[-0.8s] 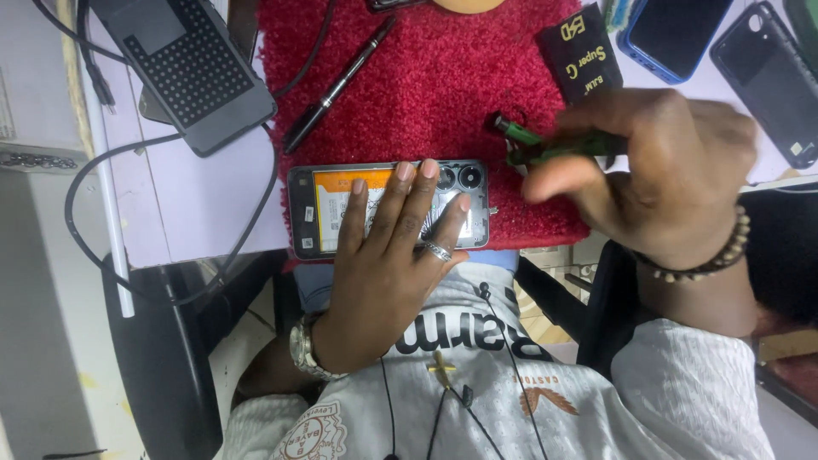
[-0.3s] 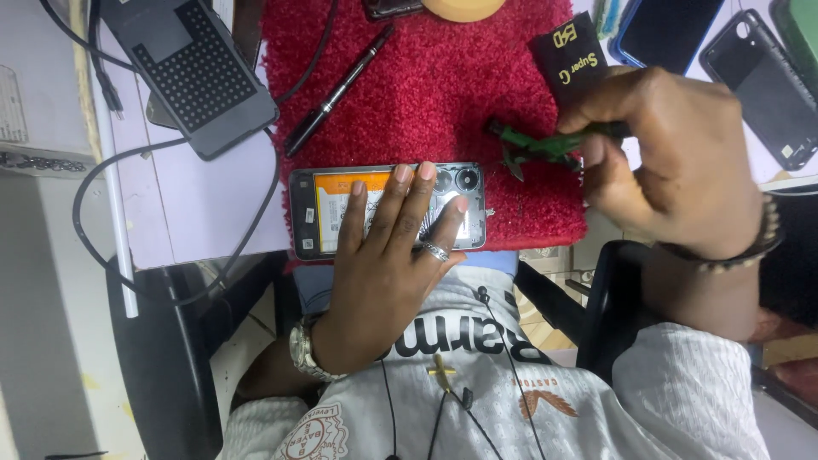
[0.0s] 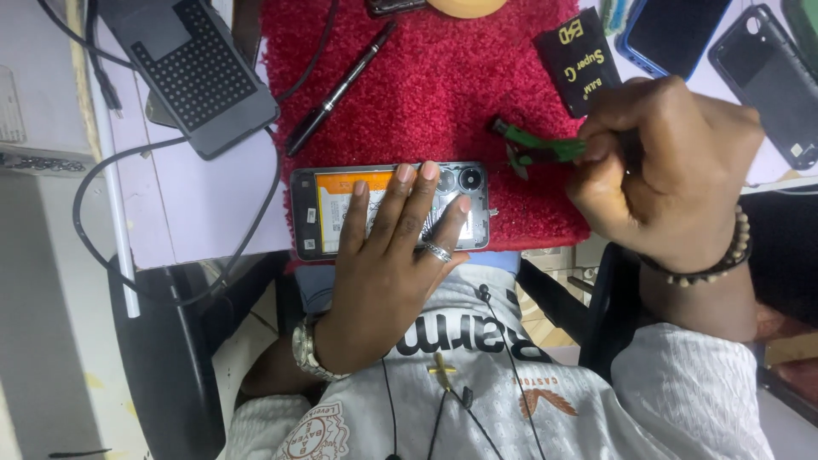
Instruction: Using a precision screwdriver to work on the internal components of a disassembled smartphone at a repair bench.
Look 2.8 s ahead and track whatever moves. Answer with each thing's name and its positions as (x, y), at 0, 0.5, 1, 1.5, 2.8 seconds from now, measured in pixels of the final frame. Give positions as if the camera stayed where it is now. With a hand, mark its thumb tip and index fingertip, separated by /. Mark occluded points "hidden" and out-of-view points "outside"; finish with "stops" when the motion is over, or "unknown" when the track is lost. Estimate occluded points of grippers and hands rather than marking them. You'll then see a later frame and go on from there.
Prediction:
green precision screwdriver: (562, 151) (540, 171) (557, 155) (543, 147) (547, 156)
left hand: (476, 255)/(466, 199) (474, 255)/(467, 198) (474, 255)/(467, 198) (471, 257)/(466, 202) (466, 258)/(442, 188)
right hand: (606, 139)/(601, 138) (584, 179)/(564, 180) (511, 163)/(570, 134) (532, 157)/(534, 115) (537, 164)/(552, 137)

